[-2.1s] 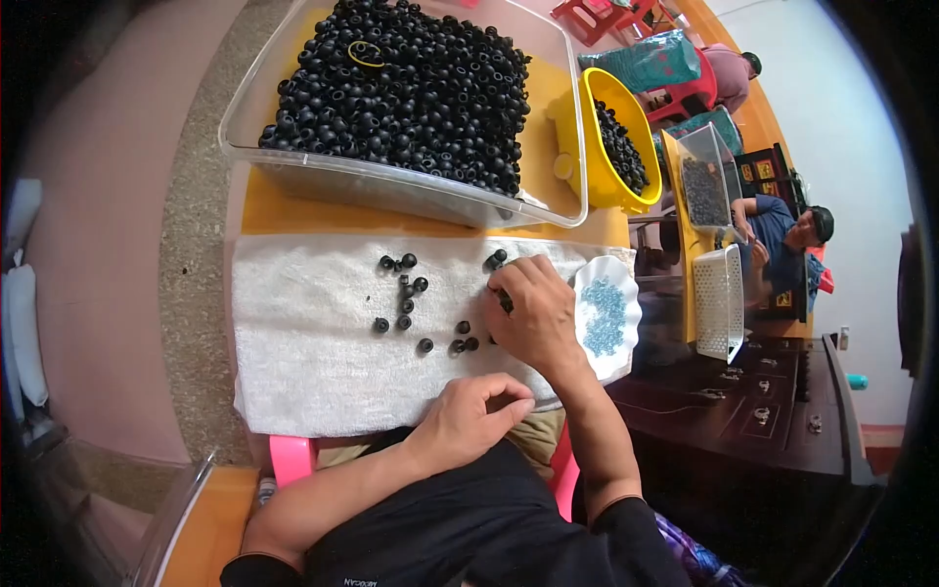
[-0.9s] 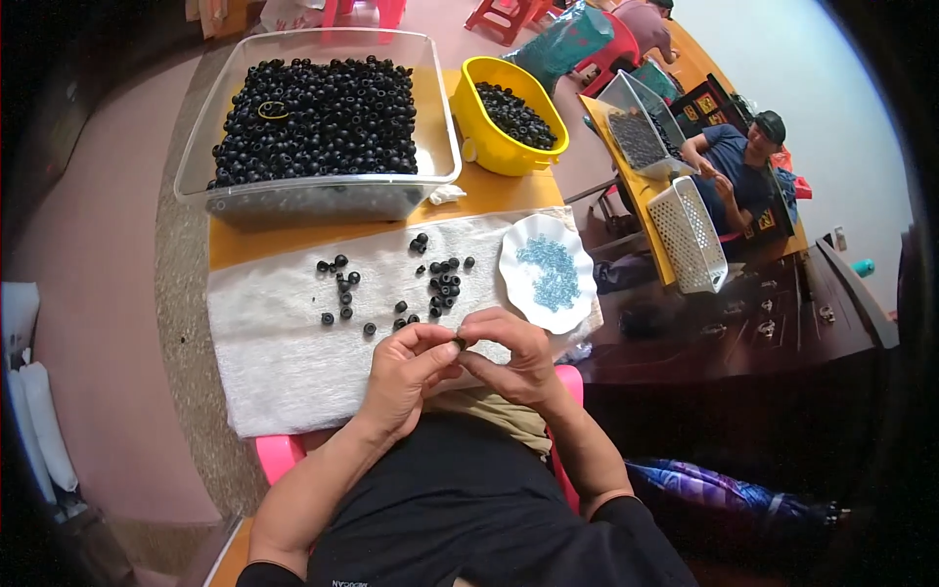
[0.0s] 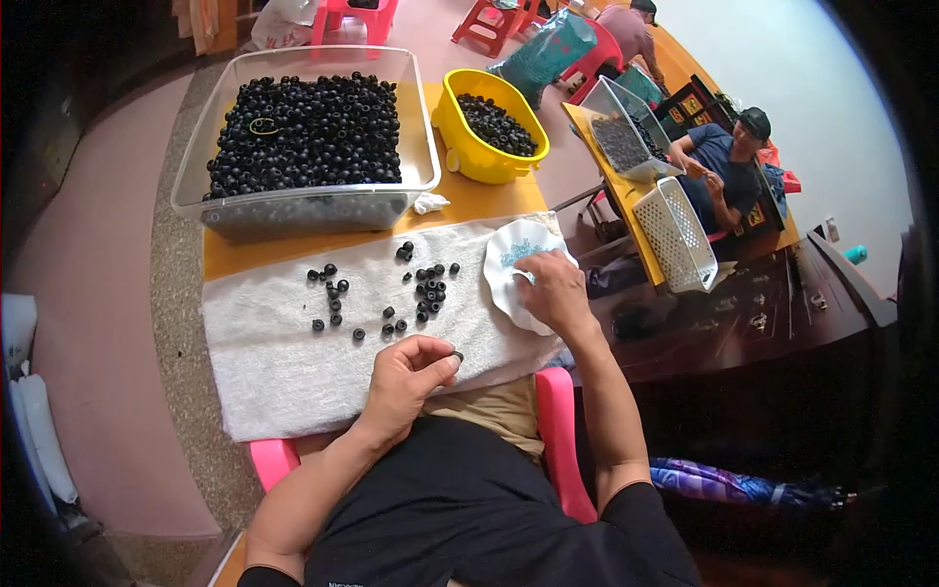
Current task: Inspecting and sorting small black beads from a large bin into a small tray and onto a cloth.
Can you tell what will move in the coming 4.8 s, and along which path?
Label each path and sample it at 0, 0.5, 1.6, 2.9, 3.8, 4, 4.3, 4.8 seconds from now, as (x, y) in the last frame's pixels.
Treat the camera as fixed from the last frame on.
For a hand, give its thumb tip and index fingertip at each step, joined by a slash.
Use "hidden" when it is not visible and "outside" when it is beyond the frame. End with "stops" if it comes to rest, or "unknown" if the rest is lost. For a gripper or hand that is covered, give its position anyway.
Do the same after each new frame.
small black insert: (406, 277) (406, 277) (406, 277) hidden (434, 324) (433, 330) (440, 333) (450, 337)
right hand: (522, 278)/(520, 268) (516, 279)/(508, 270) (471, 362)/(466, 354) (420, 280)/(415, 275) (441, 323)/(441, 320) (443, 334)/(441, 330) (445, 341)/(440, 333) (449, 341)/(451, 331)

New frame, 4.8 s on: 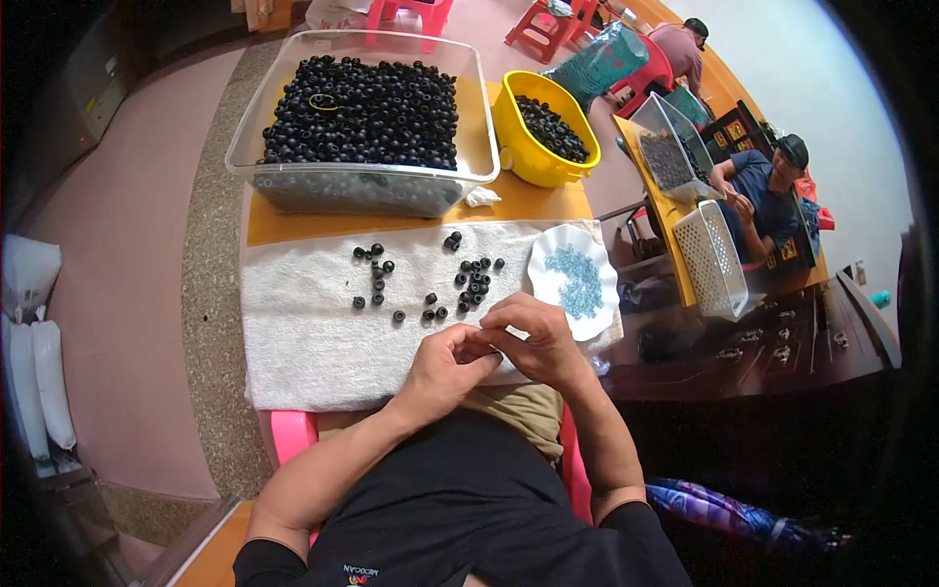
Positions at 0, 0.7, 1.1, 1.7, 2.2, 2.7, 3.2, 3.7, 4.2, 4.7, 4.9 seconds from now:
black bead: (498, 351) (498, 354) (498, 349) (492, 345) (492, 337) (492, 342) (493, 345) (493, 331) (579, 157) hidden hidden
left hand: (496, 359)/(496, 345) (497, 358)/(494, 348) (498, 354)/(490, 345) (491, 353)/(485, 343) (484, 343)/(480, 338) (481, 336)/(484, 339) (484, 340)/(487, 344) (481, 336)/(484, 338) (482, 340)/(484, 341) stops
right hand: (488, 334)/(492, 324) (503, 324)/(499, 322) (503, 331)/(498, 335) (497, 338)/(499, 333) (493, 355)/(504, 329) (492, 352)/(510, 328) (491, 355)/(499, 331) (494, 341)/(501, 319) (573, 165)/(580, 148) (502, 271)/(494, 252) (501, 276)/(491, 256)

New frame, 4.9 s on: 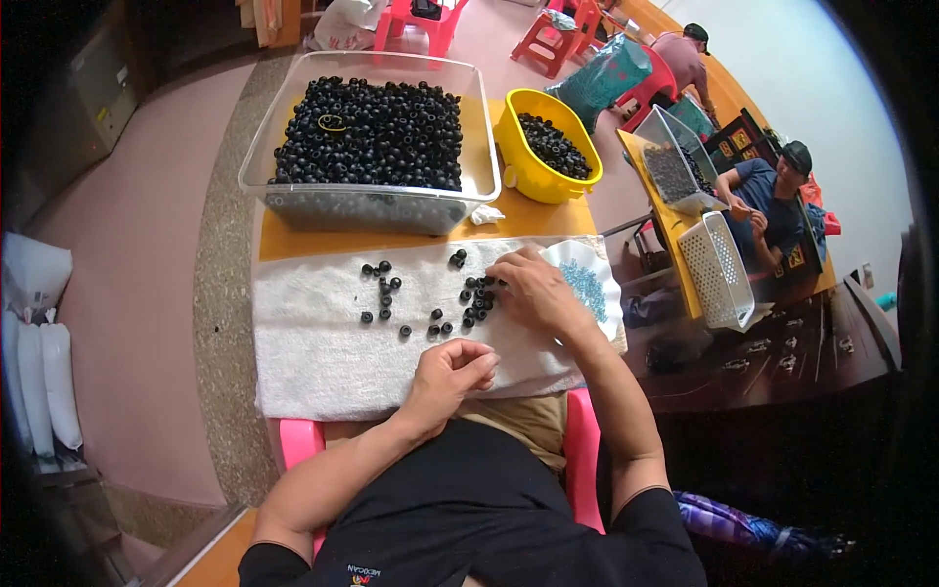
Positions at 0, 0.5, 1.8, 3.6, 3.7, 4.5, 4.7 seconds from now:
black bead: (490, 280) (492, 285) (487, 355) (495, 358) stops
right hand: (505, 292)/(495, 272) (505, 293)/(497, 280) (489, 373)/(491, 353) (564, 303)/(560, 294) (565, 302)/(561, 293) (572, 305)/(577, 298) (564, 315)/(566, 308)

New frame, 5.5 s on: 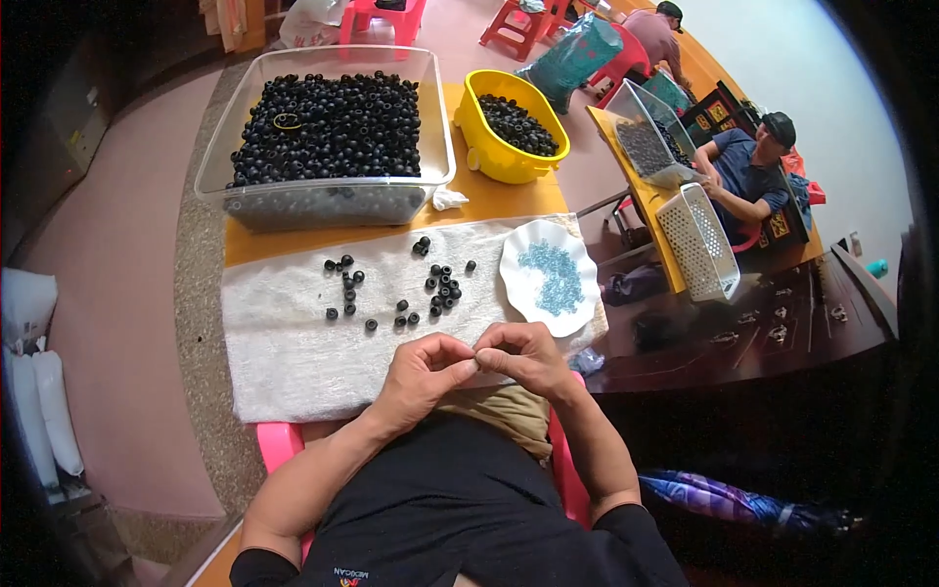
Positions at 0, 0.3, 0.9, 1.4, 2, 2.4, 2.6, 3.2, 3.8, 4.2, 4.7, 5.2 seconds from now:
small black insert: hidden hidden hidden hidden hidden (462, 281) (474, 288) (460, 329) (466, 330) (469, 337) (474, 344) (475, 353)
right hand: (482, 355)/(476, 356) (486, 358)/(477, 356) (474, 337)/(470, 325) (431, 258)/(429, 244) (452, 257)/(447, 252) (468, 281)/(470, 279) (478, 295)/(475, 293) (466, 331)/(461, 322) (472, 335)/(476, 326) (474, 345)/(473, 337) (483, 344)/(478, 340) (486, 360)/(480, 356)

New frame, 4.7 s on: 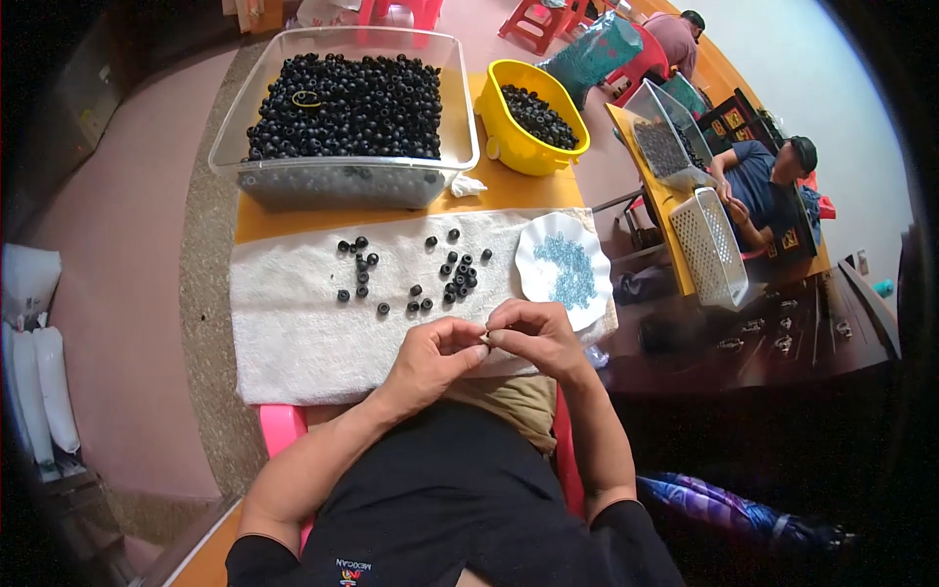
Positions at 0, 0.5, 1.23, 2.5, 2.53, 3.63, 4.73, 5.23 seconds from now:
black bead: hidden hidden hidden hidden hidden hidden (456, 258) (471, 304)
left hand: (482, 353)/(486, 337) (484, 354)/(479, 342) (477, 349)/(471, 342) (472, 338)/(475, 341) (471, 338)/(475, 341) (470, 336)/(472, 337) (480, 345)/(483, 344) (463, 322)/(466, 321)
right hand: (496, 335)/(490, 330) (497, 351)/(491, 347) (494, 349)/(492, 332) (482, 351)/(495, 320) (482, 351)/(494, 320) (490, 333)/(493, 309) (458, 265)/(458, 255) (478, 314)/(478, 293)

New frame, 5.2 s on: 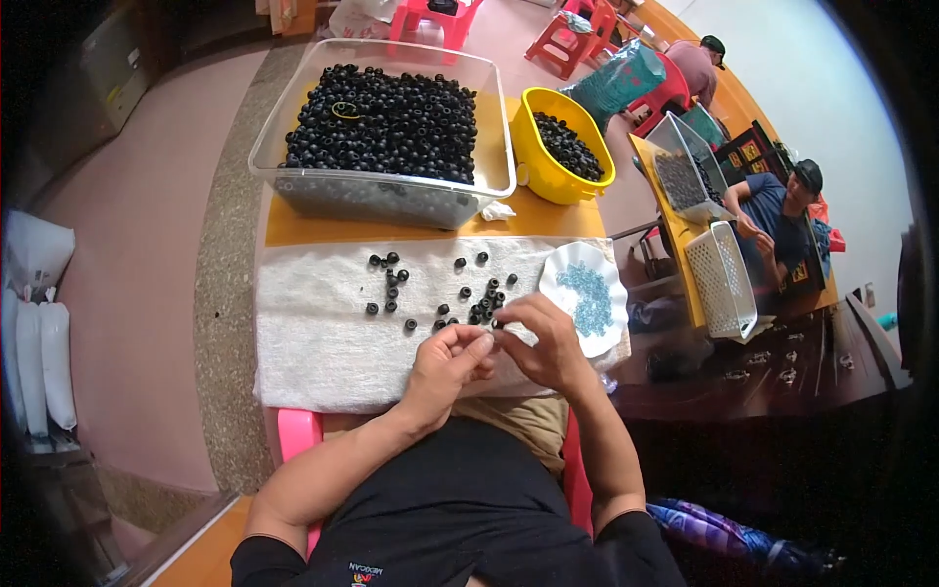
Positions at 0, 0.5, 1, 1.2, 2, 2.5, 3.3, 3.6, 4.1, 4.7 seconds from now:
black bead: (496, 324) (503, 358) (504, 360) (504, 361) (505, 363) (503, 361) (508, 364) (517, 376) stops
left hand: (487, 342)/(490, 341) (497, 360)/(496, 350) (500, 369)/(500, 354) (502, 369)/(503, 356) (499, 365)/(498, 357) (499, 364)/(496, 357) (502, 368)/(502, 361) (510, 380)/(511, 373) stops
right hand: (502, 334)/(504, 315) (501, 371)/(508, 354) (508, 381)/(504, 361) (506, 383)/(505, 362) (522, 363)/(524, 341) (568, 301)/(569, 290) (526, 359)/(527, 351) (519, 380)/(520, 371) (517, 380)/(512, 374) (522, 373)/(519, 365)

